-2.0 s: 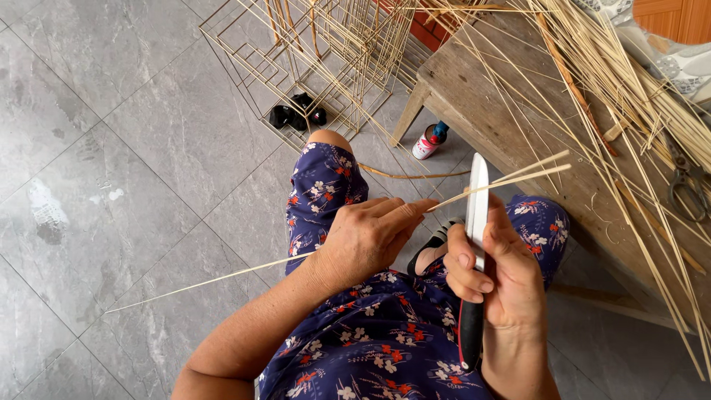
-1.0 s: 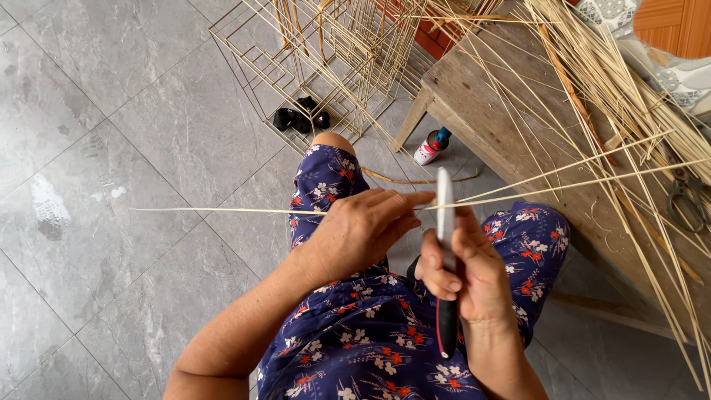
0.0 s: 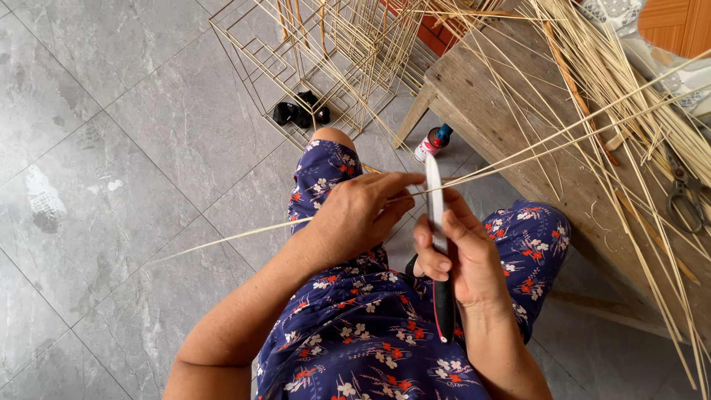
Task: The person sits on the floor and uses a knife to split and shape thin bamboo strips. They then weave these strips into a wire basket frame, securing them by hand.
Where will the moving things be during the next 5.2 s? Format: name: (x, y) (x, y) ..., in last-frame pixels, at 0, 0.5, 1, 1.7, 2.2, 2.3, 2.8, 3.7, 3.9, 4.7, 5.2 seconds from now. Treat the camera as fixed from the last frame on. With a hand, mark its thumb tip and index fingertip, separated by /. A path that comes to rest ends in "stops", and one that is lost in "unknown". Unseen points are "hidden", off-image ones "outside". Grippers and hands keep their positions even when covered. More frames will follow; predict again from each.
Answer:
knife with black and red handle: (440, 249) (476, 203) (490, 149) (454, 230) (499, 212) (514, 212) (480, 219) (493, 229) (470, 236) (485, 227) (465, 242)
long thin bamboo strip: (428, 190) (432, 117) (487, 157) (444, 221) (484, 220) (497, 218) (474, 230) (480, 240) (470, 239) (476, 239) (481, 232)
left hand: (406, 204)/(417, 182) (386, 104)/(403, 87) (484, 128)/(479, 105) (424, 225)/(432, 238) (406, 271)/(410, 284) (396, 279)/(400, 291) (456, 232)/(457, 258) (409, 285)/(416, 311) (428, 262)/(438, 285) (416, 290)/(415, 310) (440, 256)/(440, 284)
right hand: (454, 211)/(434, 185) (505, 204)/(489, 159) (490, 170)/(500, 142) (446, 235)/(465, 200) (485, 227)/(506, 194) (494, 226)/(517, 193) (474, 240)/(491, 206) (489, 251)/(492, 217) (468, 256)/(474, 222) (484, 247)/(492, 210) (464, 262)/(473, 224)

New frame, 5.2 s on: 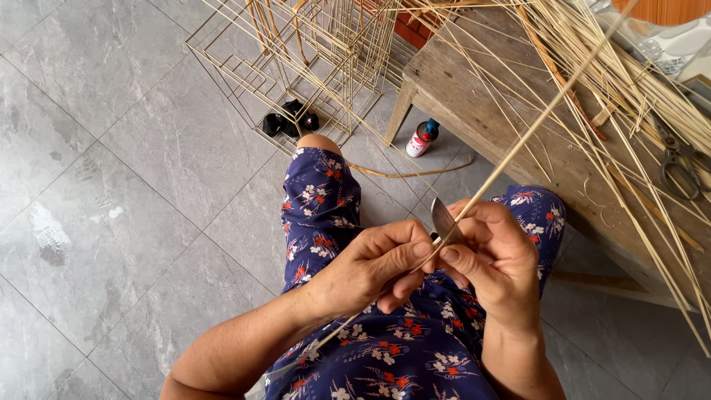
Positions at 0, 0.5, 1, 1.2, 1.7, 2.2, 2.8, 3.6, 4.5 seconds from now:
knife with black and red handle: (448, 228) (443, 219) (435, 227) (433, 227) (435, 219) (482, 199) (476, 195) (459, 197) (489, 187)
long thin bamboo strip: (461, 216) (450, 211) (454, 211) (446, 215) (447, 214) (467, 222) (469, 212) (458, 212) (479, 208)
left hand: (422, 243)/(426, 271) (377, 273)/(379, 297) (417, 237)/(425, 261) (413, 240)/(422, 265) (409, 248)/(417, 273) (389, 276)/(389, 297) (419, 256)/(423, 277) (411, 254)/(422, 261) (411, 258)/(417, 276)
right hand: (448, 247)/(454, 209) (442, 240)/(446, 199) (437, 247)/(445, 211) (437, 246)/(442, 213) (436, 241)/(441, 210) (476, 220)/(486, 189) (468, 217)/(480, 192) (458, 218)/(467, 194) (484, 207)/(495, 187)

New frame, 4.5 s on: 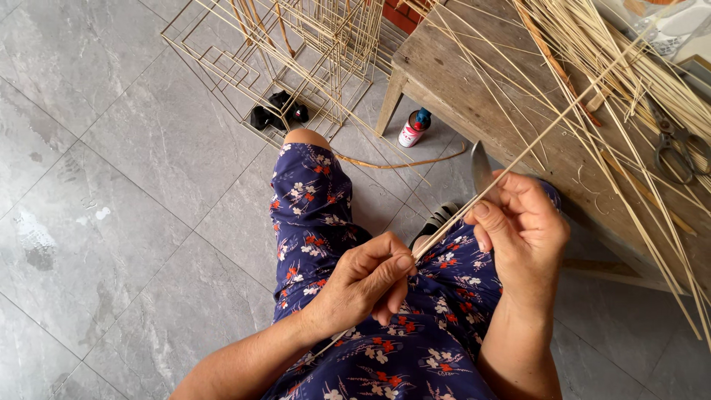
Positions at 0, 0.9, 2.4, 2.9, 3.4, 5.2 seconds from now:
knife with black and red handle: (482, 180) (475, 184) (665, 232) (654, 222) (541, 195) (646, 235)
long thin bamboo strip: (472, 202) (462, 210) (363, 147) (431, 133) (474, 154) (353, 125)
thin split bamboo sliver: hidden hidden (534, 212) (560, 215) (544, 206) (544, 206)
left hand: (404, 257)/(410, 275) (420, 241)/(426, 256) (382, 115)/(391, 114) (444, 119)/(446, 121) (475, 153)/(480, 152) (319, 130)/(320, 133)
right hand: (477, 201)/(488, 180) (474, 202)/(481, 182) outside/(706, 185) (703, 168)/(684, 168) (539, 156)/(538, 114) (702, 201)/(687, 195)

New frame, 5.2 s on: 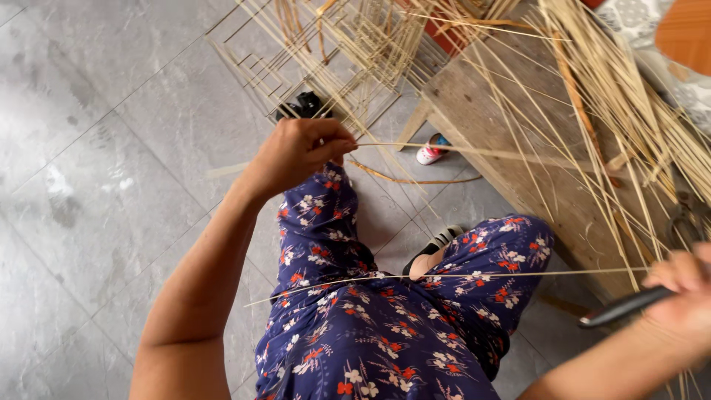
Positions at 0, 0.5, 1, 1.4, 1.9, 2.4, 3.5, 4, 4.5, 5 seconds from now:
knife with black and red handle: (655, 294) (451, 262) (486, 240) (482, 279) (499, 298) (497, 278) (496, 278) (497, 278) (494, 274) (511, 273)
long thin bamboo strip: (383, 144) (409, 116) (414, 121) (400, 203) (367, 223) (341, 246) (340, 238) (340, 236) (339, 238) (360, 231)
left hand: (350, 145)/(350, 147) (400, 136)/(405, 127) (411, 129)/(414, 123) (431, 213)/(437, 193) (468, 199)/(480, 180) (487, 225)/(501, 195) (476, 212)/(502, 190) (464, 205)/(499, 190) (460, 208)/(495, 190) (472, 218)/(489, 197)
right hand: outside/(704, 262) (458, 242)/(414, 224) (516, 213)/(499, 172) (480, 230)/(457, 202) (498, 251)/(486, 202) (529, 247)/(508, 190) (527, 249)/(509, 192) (528, 246)/(506, 191) (521, 238)/(500, 190) (536, 238)/(519, 187)

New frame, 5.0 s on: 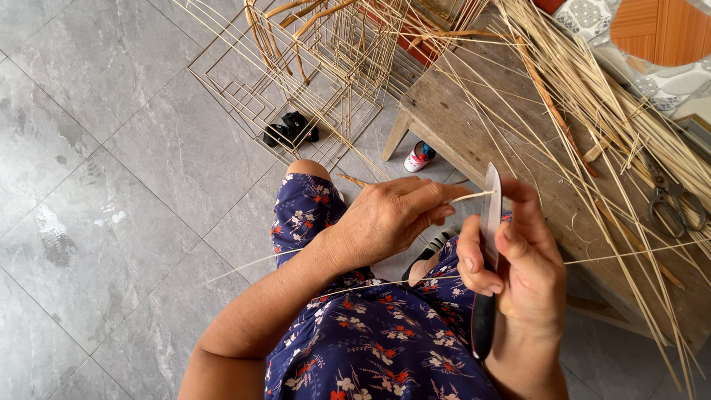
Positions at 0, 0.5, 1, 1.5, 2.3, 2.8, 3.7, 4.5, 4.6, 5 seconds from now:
knife with black and red handle: (488, 261) (477, 256) (493, 250) (471, 247) (455, 247) (467, 243) (464, 245) (457, 243) (448, 242) (447, 242)
long thin bamboo strip: (344, 234) (359, 228) (404, 212) (433, 189) (447, 176) (449, 177) (460, 173) (461, 169) (451, 167) (455, 164)
left hand: (450, 214)/(463, 192) (444, 211)/(455, 187) (434, 212)/(447, 197) (419, 203)/(443, 186) (431, 194)/(438, 176) (427, 196)/(438, 182) (428, 189)/(434, 176) stops
right hand: (507, 226)/(488, 180) (498, 210)/(476, 179) (509, 207)/(490, 178) (484, 201)/(466, 178) (466, 196)/(450, 174) (479, 194)/(463, 166) (473, 193)/(458, 169) (466, 191)/(450, 172) (461, 189)/(444, 171) (459, 188)/(443, 169)

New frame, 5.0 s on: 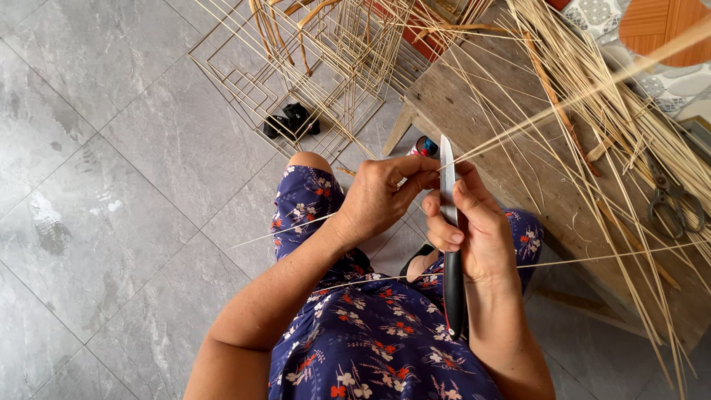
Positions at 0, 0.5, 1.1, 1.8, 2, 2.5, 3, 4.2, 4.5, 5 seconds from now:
knife with black and red handle: (451, 238) (454, 236) (467, 235) (452, 238) (459, 234) (448, 236) (440, 243) (460, 225) (489, 232) (492, 226)
long thin bamboo strip: (461, 159) (463, 158) (481, 154) (477, 146) (494, 139) (488, 135) (461, 138) (481, 149) (498, 172) (504, 164)
thin split bamboo sliver: hidden hidden hidden hidden hidden hidden hidden (413, 117) (337, 83) (425, 188)
left hand: (432, 179)/(438, 166) (435, 176)/(440, 166) (434, 182)/(440, 170) (431, 178)/(437, 166) (430, 175)/(435, 166) (427, 176)/(432, 165) (440, 158)/(438, 156) (420, 131)/(428, 131) (321, 80)/(334, 78) (419, 192)/(423, 202)
right hand: (465, 183)/(448, 163) (466, 181)/(448, 162) (477, 180)/(463, 166) (461, 179)/(446, 164) (469, 177)/(448, 165) (453, 179)/(438, 169) (435, 182)/(423, 169) (469, 175)/(458, 165) (509, 183)/(503, 176) (512, 179)/(503, 168)

